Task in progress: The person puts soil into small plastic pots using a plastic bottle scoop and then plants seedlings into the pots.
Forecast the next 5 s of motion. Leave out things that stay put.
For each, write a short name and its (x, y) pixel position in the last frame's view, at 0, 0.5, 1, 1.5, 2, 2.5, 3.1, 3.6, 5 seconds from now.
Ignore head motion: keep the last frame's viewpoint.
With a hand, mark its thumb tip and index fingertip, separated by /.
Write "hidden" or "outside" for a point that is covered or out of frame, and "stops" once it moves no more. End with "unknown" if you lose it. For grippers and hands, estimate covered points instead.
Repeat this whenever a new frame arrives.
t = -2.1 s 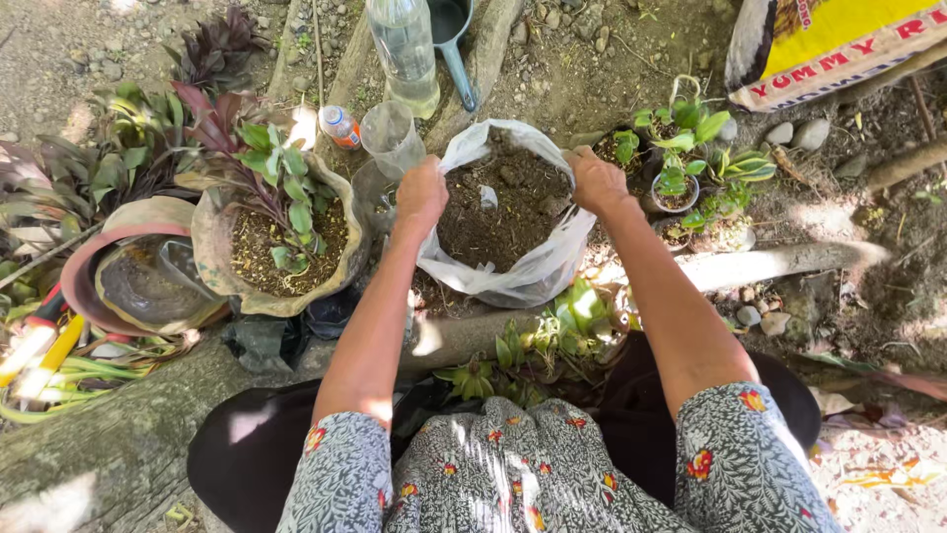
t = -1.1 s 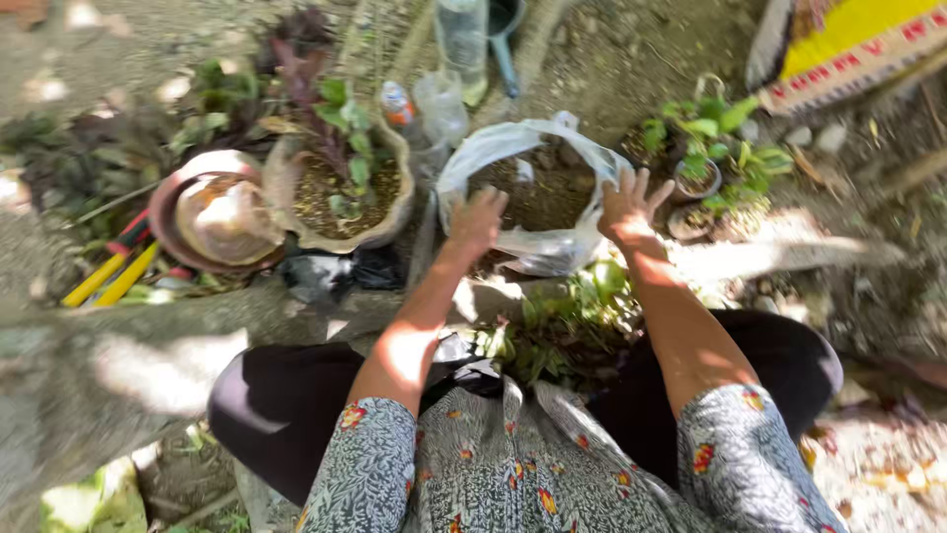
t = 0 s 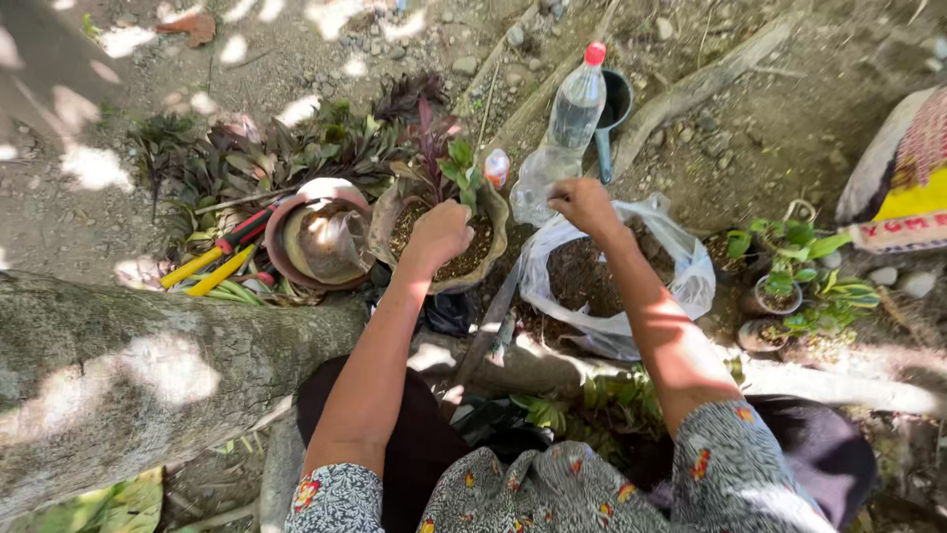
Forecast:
clear cut-off plastic bottle: (543, 184) (539, 147) (560, 138) (572, 161) (559, 182) (622, 245) (653, 242) (661, 243) (642, 250)
small white scrap: (611, 258) (611, 258) (611, 258) (611, 258) (611, 258) hidden hidden (672, 209) outside
left hand: (472, 231)/(464, 224) (512, 202)/(495, 157) (526, 208)/(504, 140) (527, 178)/(521, 157) (556, 188)/(552, 170) (614, 234)/(610, 225) (605, 258)/(591, 250) (626, 208)/(626, 211) (616, 275)/(604, 267)
right hand: (547, 202)/(550, 196) (579, 163)/(578, 162) (617, 144)/(612, 152) (606, 158)/(609, 142) (577, 238)/(589, 213) (669, 249)/(672, 233) (702, 249)/(700, 231) (705, 252)/(698, 233) (697, 260)/(685, 242)

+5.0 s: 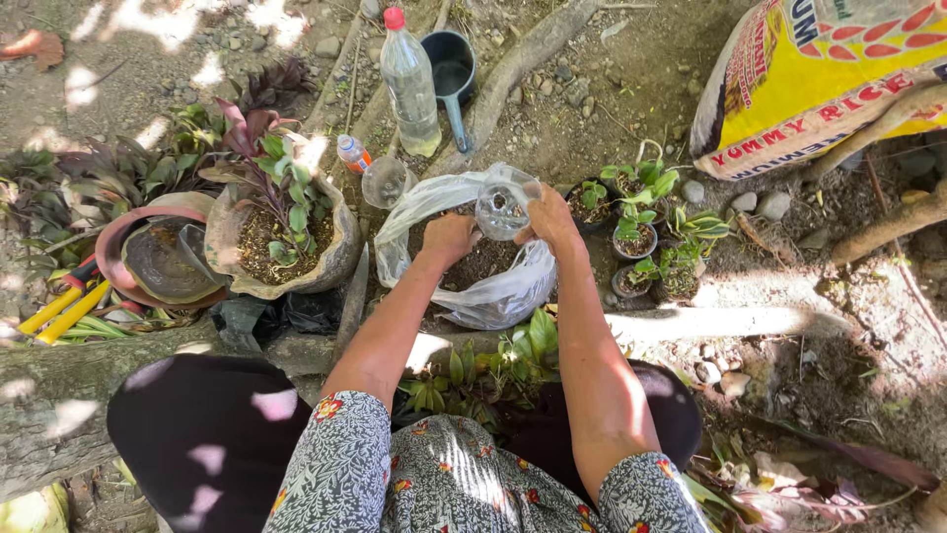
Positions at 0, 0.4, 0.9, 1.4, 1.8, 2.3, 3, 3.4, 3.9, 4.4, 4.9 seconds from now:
clear cut-off plastic bottle: (505, 204) (503, 206) (495, 200) (503, 203) (506, 208) (504, 197) (515, 191) (508, 201) (512, 205) (490, 222) (495, 223)
left hand: (478, 235)/(467, 229) (467, 234)/(466, 235) (470, 239)/(461, 229) (483, 235)/(469, 230) (517, 259)/(483, 226) (519, 269)/(495, 232) (500, 228)/(481, 224) (518, 268)/(478, 219) (487, 252)/(469, 232) (485, 190)/(477, 182) (494, 189)/(504, 185)
right hand: (533, 206)/(527, 189) (532, 204)/(524, 187) (523, 202)/(515, 184) (532, 203)/(537, 181) (533, 202)/(537, 183) (532, 198)/(521, 182) (543, 192)/(537, 173) (538, 203)/(528, 183) (541, 202)/(541, 182) (510, 220)/(503, 207) (517, 222)/(509, 212)

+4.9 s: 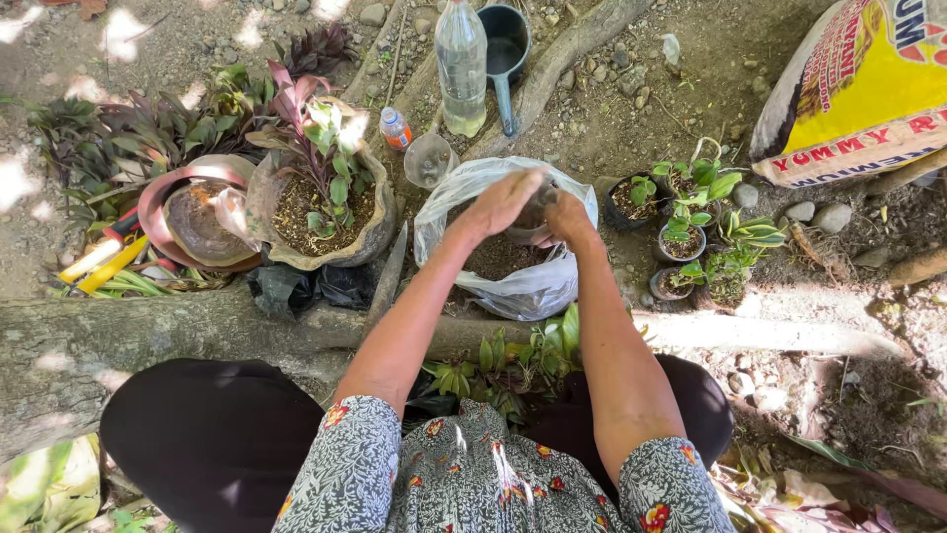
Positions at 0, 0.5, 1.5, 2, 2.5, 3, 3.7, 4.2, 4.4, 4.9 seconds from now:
clear cut-off plastic bottle: (530, 212) (534, 205) (513, 195) (514, 170) (560, 128) (579, 117) (574, 123) (569, 124) (579, 120) (527, 154)
small gray stone: hidden hidden hidden hidden hidden hidden (608, 37) (531, 78) (535, 84) (520, 146)
left hand: (535, 176)/(545, 173) (524, 265)/(500, 213) (527, 221)/(503, 160) (485, 145)/(488, 141) (538, 93)/(565, 125) (573, 49)/(588, 47) (608, 37)/(618, 27) (536, 77)/(536, 68) (529, 82)/(534, 75) (516, 154)/(522, 139)
right hand: (552, 212)/(545, 201) (566, 210)/(554, 187) (540, 231)/(536, 202) (557, 188)/(566, 157) (592, 103)/(598, 86) (602, 104)/(602, 102) (594, 124)/(590, 113) (593, 107)/(594, 97) (609, 110)/(608, 101) (549, 153)/(557, 135)

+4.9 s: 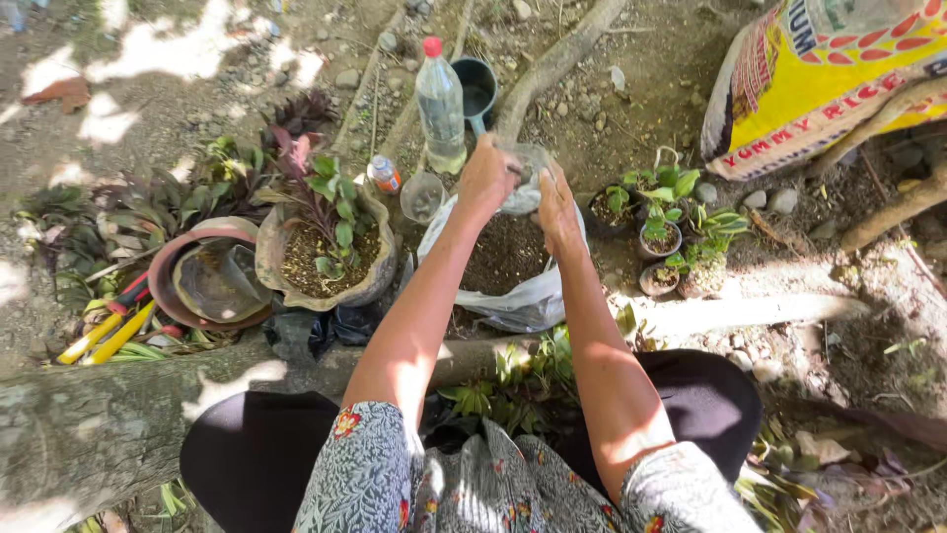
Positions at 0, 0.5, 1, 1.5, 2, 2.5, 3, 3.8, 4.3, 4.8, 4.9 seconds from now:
clear cut-off plastic bottle: (524, 178) (499, 209) (496, 190) (482, 203) (478, 210) (452, 217) (452, 232) (420, 256) (422, 259) (430, 250) (429, 245)
left hand: (515, 179)/(519, 166) (485, 201)/(491, 193) (494, 179)/(491, 187) (480, 187)/(478, 186) (473, 194)/(464, 193) (469, 214)/(464, 210) (463, 219)/(461, 218) (421, 241)/(419, 242) (420, 248)/(418, 251) (425, 230)/(423, 234) (420, 228)/(419, 230)
right hand: (544, 174)/(546, 160) (530, 190)/(499, 198) (526, 179)/(496, 173) (519, 189)/(488, 184) (510, 193)/(478, 194) (491, 200)/(462, 205) (476, 213)/(452, 219) (432, 228)/(413, 242) (437, 230)/(418, 243) (446, 226)/(422, 237) (448, 220)/(427, 228)

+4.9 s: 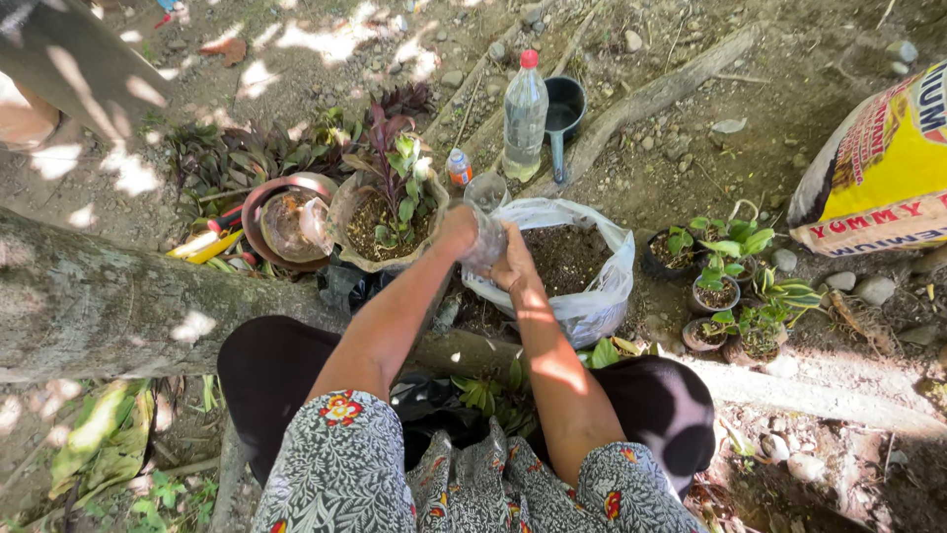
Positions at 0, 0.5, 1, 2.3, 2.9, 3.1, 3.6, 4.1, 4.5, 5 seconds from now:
clear cut-off plastic bottle: (478, 238) (489, 221) (495, 215) (558, 222) (573, 235) (580, 232) (583, 231) (590, 226) (594, 232) (576, 236)
left hand: (475, 223)/(473, 224) (499, 202)/(497, 200) (497, 219)/(501, 211) (537, 206)/(532, 213) (555, 205)/(550, 212) (540, 263)/(537, 248) (560, 267)/(551, 247) (572, 290)/(550, 249) (570, 282)/(560, 251) (543, 225)/(540, 214)
right hand: (502, 220)/(481, 224) (513, 204)/(483, 211) (527, 204)/(491, 207) (583, 209)/(589, 194) (603, 239)/(593, 218) (607, 236)/(601, 214) (614, 237)/(606, 213) (620, 236)/(611, 210) (623, 240)/(613, 216) (600, 242)/(596, 217)

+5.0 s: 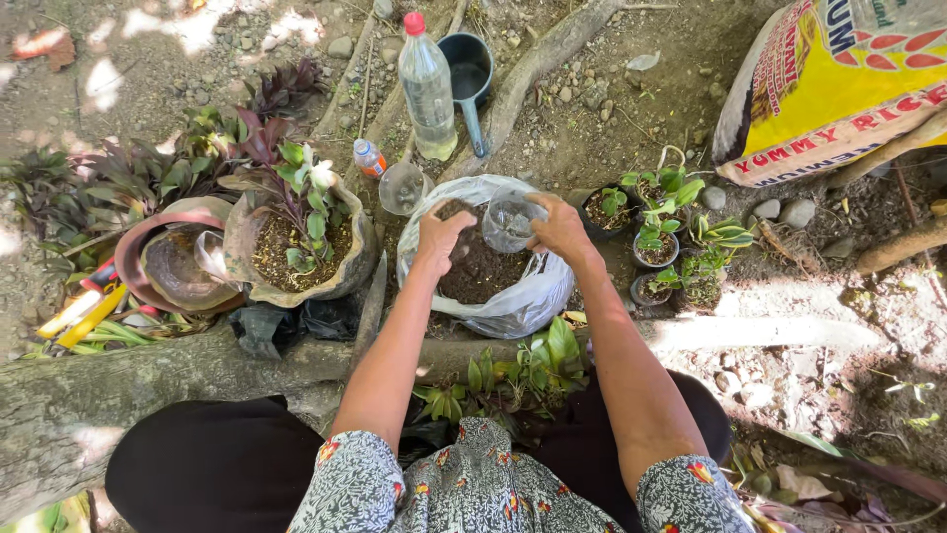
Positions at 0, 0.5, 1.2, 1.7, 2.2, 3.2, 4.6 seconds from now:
clear cut-off plastic bottle: (511, 222) (507, 240) (504, 237) (500, 252) (516, 238) (498, 241) (518, 230)
left hand: (473, 219)/(467, 205) (507, 205)/(504, 199) (496, 212)/(505, 208) (510, 110)/(502, 93) (495, 287)/(464, 256) (476, 210)/(465, 194) (483, 292)/(494, 287)
right hand: (536, 224)/(527, 198) (517, 247)/(508, 230) (525, 244)/(515, 214) (523, 260)/(505, 230) (540, 248)/(525, 215) (519, 247)/(508, 215) (549, 214)/(531, 193)

